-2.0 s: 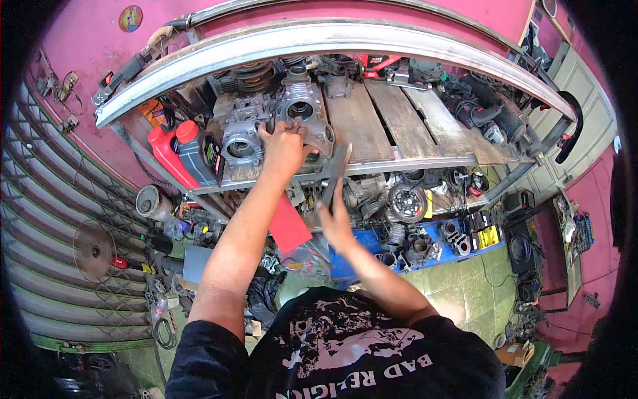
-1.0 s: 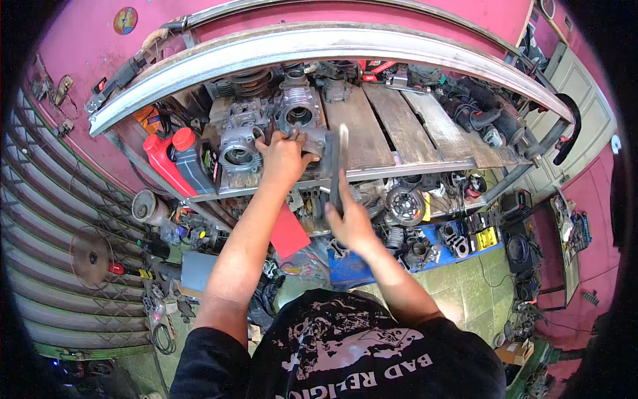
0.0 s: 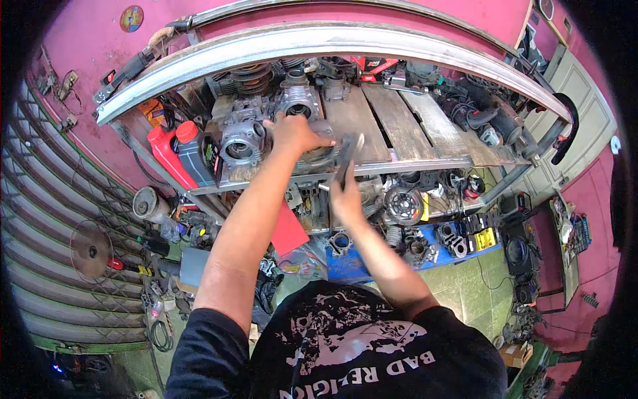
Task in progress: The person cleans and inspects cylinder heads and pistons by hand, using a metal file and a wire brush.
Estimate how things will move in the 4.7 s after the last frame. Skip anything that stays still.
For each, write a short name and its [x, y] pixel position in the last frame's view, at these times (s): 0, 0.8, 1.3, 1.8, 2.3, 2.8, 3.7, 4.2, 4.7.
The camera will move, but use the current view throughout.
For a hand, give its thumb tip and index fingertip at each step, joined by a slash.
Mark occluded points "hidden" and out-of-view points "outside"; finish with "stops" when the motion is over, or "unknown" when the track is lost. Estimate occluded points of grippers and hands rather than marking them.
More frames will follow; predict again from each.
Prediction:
wire brush: [345, 162] [342, 157] [343, 141] [364, 155] [367, 127] [360, 118] [365, 131] stops
grey aluminium cylinder head: [311, 140] [311, 139] [309, 137] [310, 138] [308, 139] [308, 144] [301, 149] [301, 141] [299, 143]
left hand: [332, 147]/[300, 131] [319, 152]/[295, 137] [321, 151]/[295, 140] [318, 151]/[295, 141] [305, 161]/[280, 148] [306, 169]/[293, 167] [294, 168]/[277, 156] [289, 159]/[273, 132] [291, 155]/[282, 129]
right hand: [332, 181]/[356, 159] [337, 181]/[349, 159] [339, 170]/[354, 141] [361, 191]/[372, 161] [366, 149]/[369, 135] [355, 133]/[350, 118] [321, 159]/[330, 146] [318, 155]/[325, 137] [317, 150]/[325, 137]

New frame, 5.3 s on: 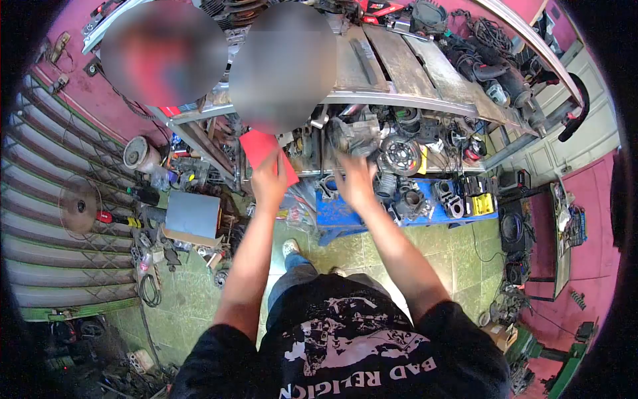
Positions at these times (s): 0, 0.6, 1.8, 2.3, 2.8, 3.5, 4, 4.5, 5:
finned cylinder head: [387, 187] [387, 187] [382, 184] [384, 181] [386, 180] [390, 179] [406, 170] [430, 182] [366, 105]
left hand: [280, 157]/[278, 148] [278, 304]/[277, 303] [381, 196]/[376, 180] [380, 192]/[378, 179] [384, 195]/[379, 179] [391, 193]/[381, 180] [404, 190]/[396, 176] [412, 211]/[414, 198] [364, 140]/[352, 105]
right hand: [335, 170]/[337, 152] [395, 316]/[398, 313] [385, 198]/[389, 172] [388, 195]/[391, 171] [388, 194]/[390, 170] [396, 190]/[390, 166] [413, 182]/[408, 159] [434, 216]/[440, 183] [393, 128]/[386, 71]

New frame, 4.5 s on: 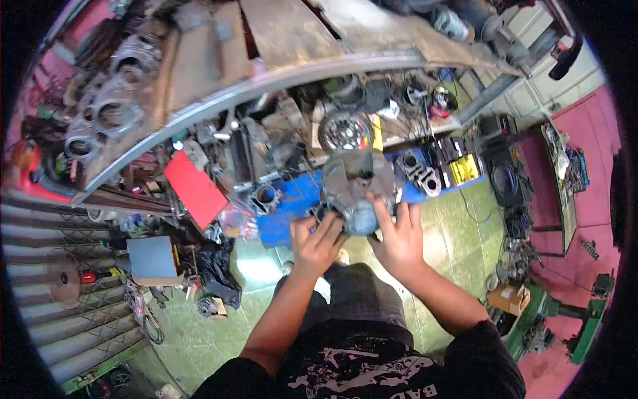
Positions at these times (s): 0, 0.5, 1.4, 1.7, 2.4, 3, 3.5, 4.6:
wire brush: [216, 48] [216, 48] [216, 48] [216, 48] [246, 48] [185, 46] [178, 42] [158, 55]
finned cylinder head: [359, 192] [176, 136] [194, 74] [196, 71] [199, 70] [194, 68] [197, 70] [204, 63]
left hand: [342, 236]/[338, 221] [172, 206]/[130, 169] [170, 86]/[156, 84] [172, 82]/[150, 72] [170, 88]/[158, 87] [167, 86]/[153, 83] [164, 89]/[153, 79] [164, 88]/[157, 78]
right hand: [377, 238]/[372, 196] [182, 184]/[127, 93] [195, 55]/[200, 20] [229, 64]/[221, 40] [262, 69]/[255, 36] [152, 89]/[142, 36] [146, 87]/[144, 51] [125, 112]/[128, 75]

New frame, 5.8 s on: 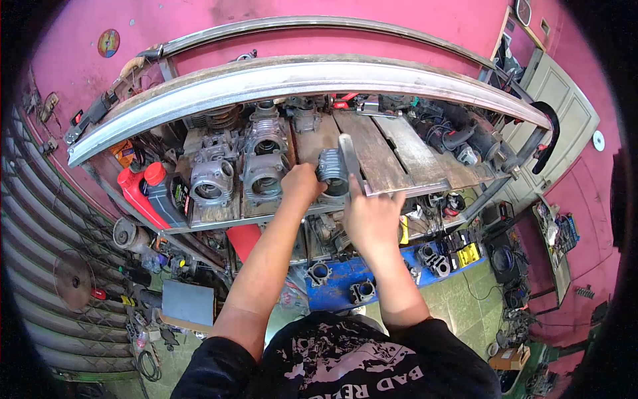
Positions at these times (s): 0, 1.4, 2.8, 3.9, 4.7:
wire brush: [352, 166] [369, 160] [375, 198] [375, 195] [376, 181]
right hand: [353, 196]/[358, 175] [371, 184]/[379, 161] [377, 225]/[382, 207] [370, 232]/[380, 207] [379, 209]/[384, 188]

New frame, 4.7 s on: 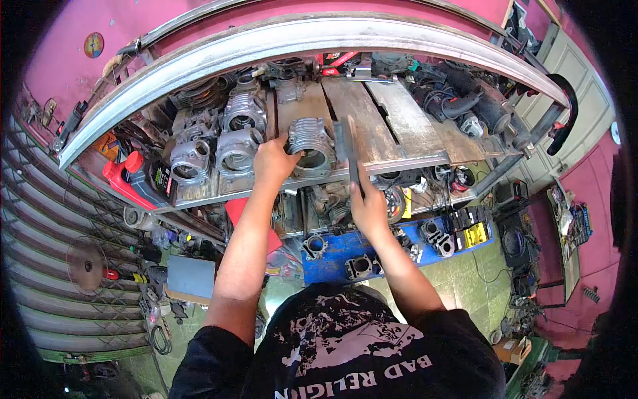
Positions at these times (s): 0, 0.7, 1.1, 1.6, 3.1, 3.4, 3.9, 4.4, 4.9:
wire brush: [350, 153] [348, 140] [352, 160] [350, 175] [354, 140] [343, 122] [347, 139] [343, 156] [343, 158]
left hand: [300, 153]/[288, 137] [300, 154]/[288, 137] [299, 154]/[286, 138] [300, 154]/[286, 138] [299, 152]/[289, 132] [298, 151]/[289, 131] [300, 151]/[290, 131] [300, 153]/[284, 140] [316, 153]/[296, 142]
right hand: [354, 185]/[360, 161] [353, 156]/[357, 141] [356, 197]/[362, 173] [349, 206]/[356, 185] [368, 166]/[365, 149] [356, 139]/[352, 132] [350, 158]/[354, 136] [330, 184]/[349, 159] [330, 187]/[353, 161]

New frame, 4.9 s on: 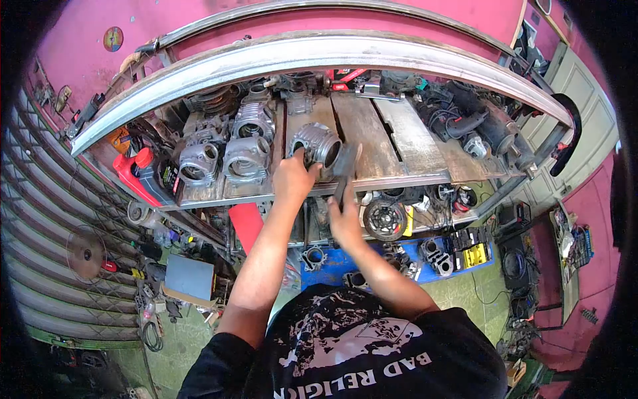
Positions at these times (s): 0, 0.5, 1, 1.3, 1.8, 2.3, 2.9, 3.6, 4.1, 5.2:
wire brush: [345, 172] [335, 186] [339, 179] [345, 153] [343, 162] [344, 174] [356, 169] [356, 180] [347, 169] [339, 153]
left hand: [320, 165]/[301, 153] [316, 164]/[305, 159] [318, 164]/[306, 160] [317, 165]/[306, 160] [317, 164]/[306, 160] [316, 164]/[304, 162] [325, 173]/[315, 162] [326, 138]/[308, 123] [313, 164]/[296, 132] [306, 165]/[300, 131]
right hand: [331, 198]/[354, 175] [314, 219]/[337, 196] [330, 206]/[348, 179] [342, 174]/[351, 154] [338, 189]/[350, 167] [338, 196]/[353, 174] [348, 193]/[361, 174] [345, 204]/[361, 181] [345, 192]/[353, 168] [341, 181]/[348, 153]

